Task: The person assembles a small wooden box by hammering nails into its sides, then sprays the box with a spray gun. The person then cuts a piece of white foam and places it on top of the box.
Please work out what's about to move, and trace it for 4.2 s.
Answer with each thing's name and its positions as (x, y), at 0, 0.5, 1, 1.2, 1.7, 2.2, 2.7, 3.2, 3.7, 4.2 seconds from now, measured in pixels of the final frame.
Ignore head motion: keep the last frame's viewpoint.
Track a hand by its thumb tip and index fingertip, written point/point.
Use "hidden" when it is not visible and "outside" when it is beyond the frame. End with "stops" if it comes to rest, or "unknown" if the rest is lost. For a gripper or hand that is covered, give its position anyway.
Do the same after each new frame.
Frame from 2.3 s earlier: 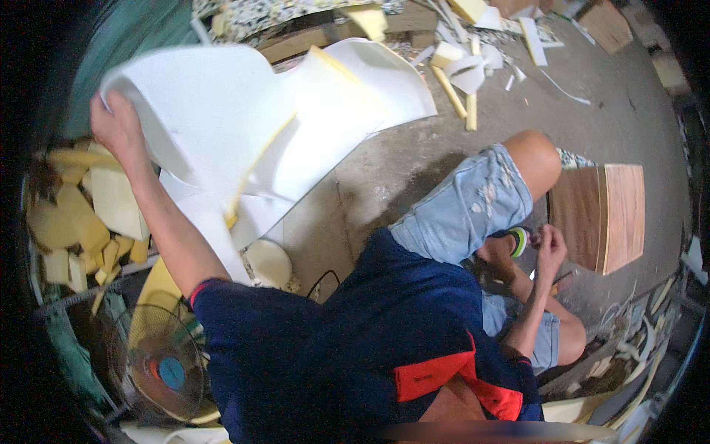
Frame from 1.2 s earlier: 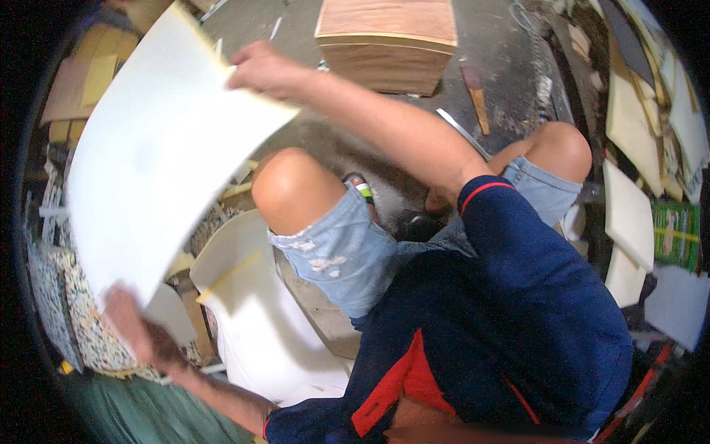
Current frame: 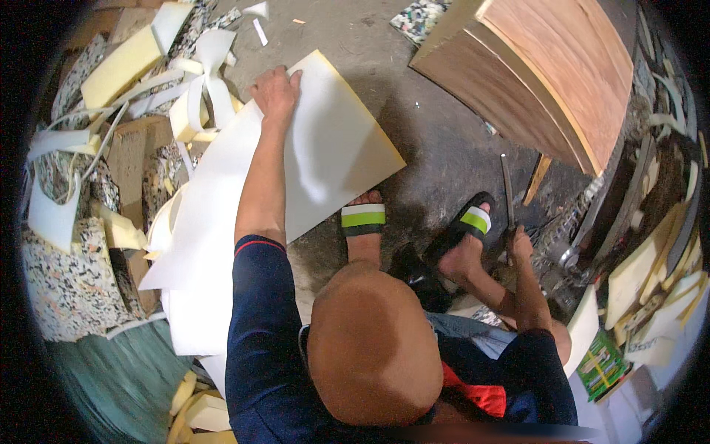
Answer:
large white foam sheet: (272, 178) (257, 163) (256, 172) (255, 172) (257, 170) (258, 167) (257, 168) (261, 170) (264, 166) (269, 171)
long knife with wooden handle: (509, 205) (434, 155) (366, 99) (365, 97) (368, 97) (365, 93) (367, 96) (380, 118) (380, 128) (399, 146)
left hand: (297, 76)/(281, 73) (308, 56)/(293, 49) (332, 67)/(314, 51) (332, 66)/(315, 50) (331, 67)/(315, 48) (332, 67)/(315, 49) (332, 67)/(316, 49) (332, 65)/(317, 46) (365, 100)/(345, 80) (364, 99)/(345, 78)
right hand: (515, 228)/(518, 232) (446, 174)/(449, 148) (388, 127)/(391, 110) (387, 123)/(390, 107) (389, 123)/(392, 107) (384, 119)/(388, 104) (385, 120)/(388, 105) (404, 144)/(406, 128) (406, 144)/(406, 129) (420, 165)/(419, 150)

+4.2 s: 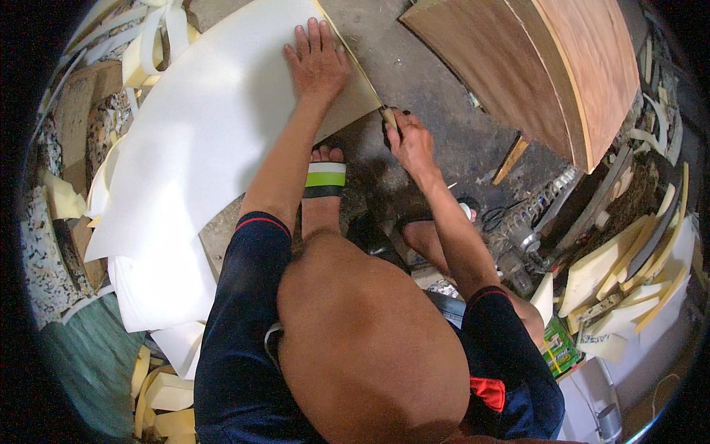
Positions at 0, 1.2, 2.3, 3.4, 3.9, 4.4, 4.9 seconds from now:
large white foam sheet: (222, 120) (222, 120) (192, 104) (149, 166) (144, 150) (44, 290) hidden
long knife with wooden handle: (378, 99) (394, 137) (462, 197) (468, 205) (468, 205) (468, 205) (452, 202)
thin yellowish foam strip: hidden hidden (328, 42) (328, 42) (344, 75) (150, 83) (179, 131)
left hand: (340, 49)/(323, 24) (356, 85)/(342, 56) (205, 114)/(200, 101) (195, 190)/(192, 175) (119, 220)/(121, 219) unknown
right hand: (391, 127)/(392, 110) (404, 161)/(407, 145) (417, 188)/(433, 186) (258, 20)/(278, 13) (342, 92)/(345, 98) (185, 110)/(182, 82) (417, 181)/(428, 181)

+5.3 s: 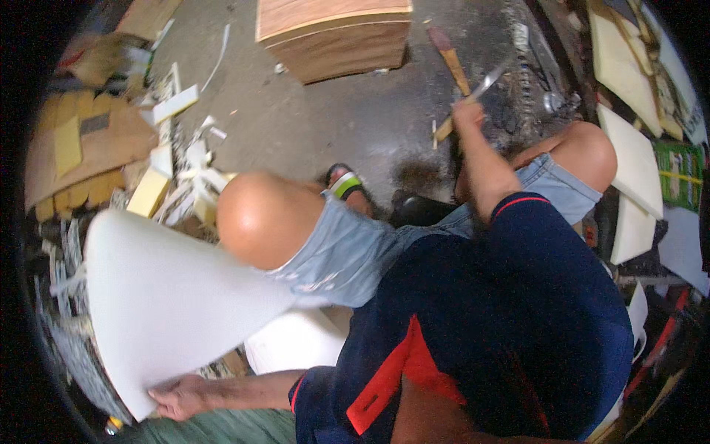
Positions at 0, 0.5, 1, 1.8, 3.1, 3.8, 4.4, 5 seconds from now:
large white foam sheet: (177, 300) (157, 354) (115, 197) (280, 38) (315, 77) (345, 73) (337, 42) (346, 36)
long knife with wooden handle: (472, 100) (512, 88) stops
small wooden box: (335, 33) (342, 8) outside stops
left hand: (147, 389)/(151, 388) (148, 433)/(131, 422) (229, 141)/(187, 74) (148, 127)/(160, 104) (246, 171)/(238, 152) (230, 82)/(236, 82) (240, 41)/(236, 49) (249, 31)/(244, 39)
right hand: (459, 103)/(470, 109) (364, 36)/(368, 36) (270, 254)/(228, 223) (434, 14)/(416, 7) (417, 18)/(408, 10) (431, 56)/(425, 52) (413, 32)/(421, 36) (414, 26)/(426, 36)

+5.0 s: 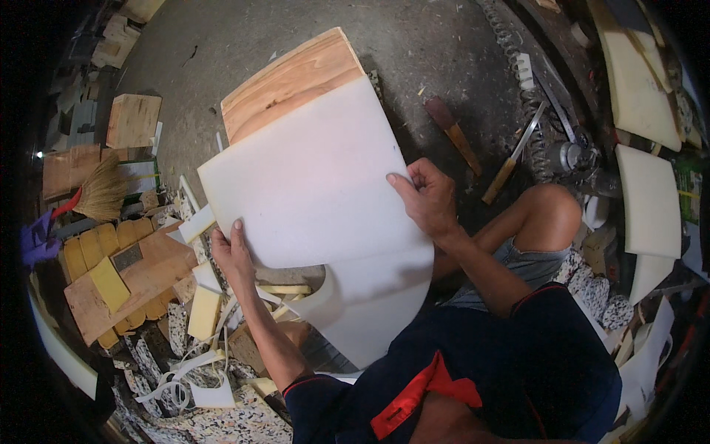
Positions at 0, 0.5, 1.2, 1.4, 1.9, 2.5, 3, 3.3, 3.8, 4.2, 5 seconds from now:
left hand: (235, 219)/(235, 221) (236, 218)/(236, 219) (239, 217)/(240, 220) (239, 218)/(239, 220) (240, 218)/(240, 220) (244, 219)/(242, 221) (249, 217)/(249, 220) (243, 215)/(251, 226) (238, 191)/(248, 200) (229, 183)/(237, 189) (239, 174)/(244, 184)
right hand: (392, 178)/(408, 184) (392, 175)/(407, 183) (390, 179)/(408, 185) (388, 179)/(408, 184) (389, 179)/(409, 187) (398, 173)/(411, 184) (333, 160)/(348, 98) (337, 151)/(351, 93) (311, 193)/(297, 137) (306, 195)/(291, 143) (310, 156)/(315, 103)

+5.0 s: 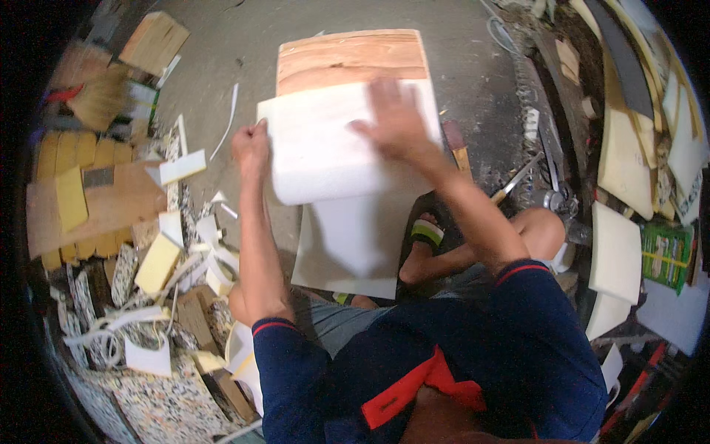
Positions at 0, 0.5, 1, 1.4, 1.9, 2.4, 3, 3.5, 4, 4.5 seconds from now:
large white foam sheet: (346, 178) (344, 180) (343, 189) (344, 184) (343, 177) (347, 176) (347, 176) (348, 168) (344, 159) (332, 107)
small wooden box: (352, 64) (352, 64) (352, 64) (352, 64) (352, 64) (352, 64) (352, 64) (352, 64) (351, 64) (424, 156)
left hand: (263, 121)/(262, 134) (284, 197)/(286, 191) (283, 210)/(283, 205) (261, 128)/(264, 137) (271, 103)/(268, 106) (261, 102)/(260, 108) (259, 108)/(253, 110) (318, 115)/(287, 99) (233, 153)/(266, 153) (182, 106)/(220, 92)
right hand: (351, 124)/(372, 82) (351, 131)/(371, 88) (333, 144)/(351, 100) (318, 150)/(328, 101) (311, 160)/(312, 106) (309, 167)/(306, 115) (296, 156)/(301, 111) (372, 108)/(391, 78) (454, 115)/(432, 121) (449, 50)/(423, 48)

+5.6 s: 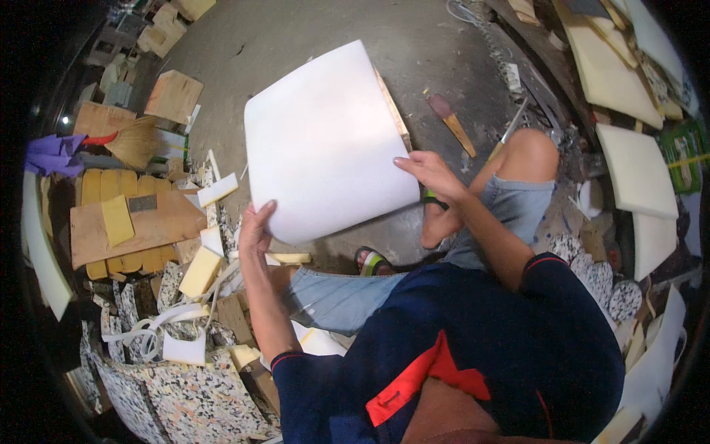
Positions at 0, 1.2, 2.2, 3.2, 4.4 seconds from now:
large white foam sheet: (327, 150) (354, 187) (357, 191) (362, 200) (355, 190)
left hand: (273, 202)/(275, 195) (279, 220)/(278, 213) (294, 223)/(291, 217) (298, 226)/(294, 219) (296, 223)/(284, 215)
right hand: (396, 160)/(395, 164) (411, 203)/(413, 197) (419, 207)/(423, 203) (424, 208)/(418, 203) (420, 213)/(420, 207)

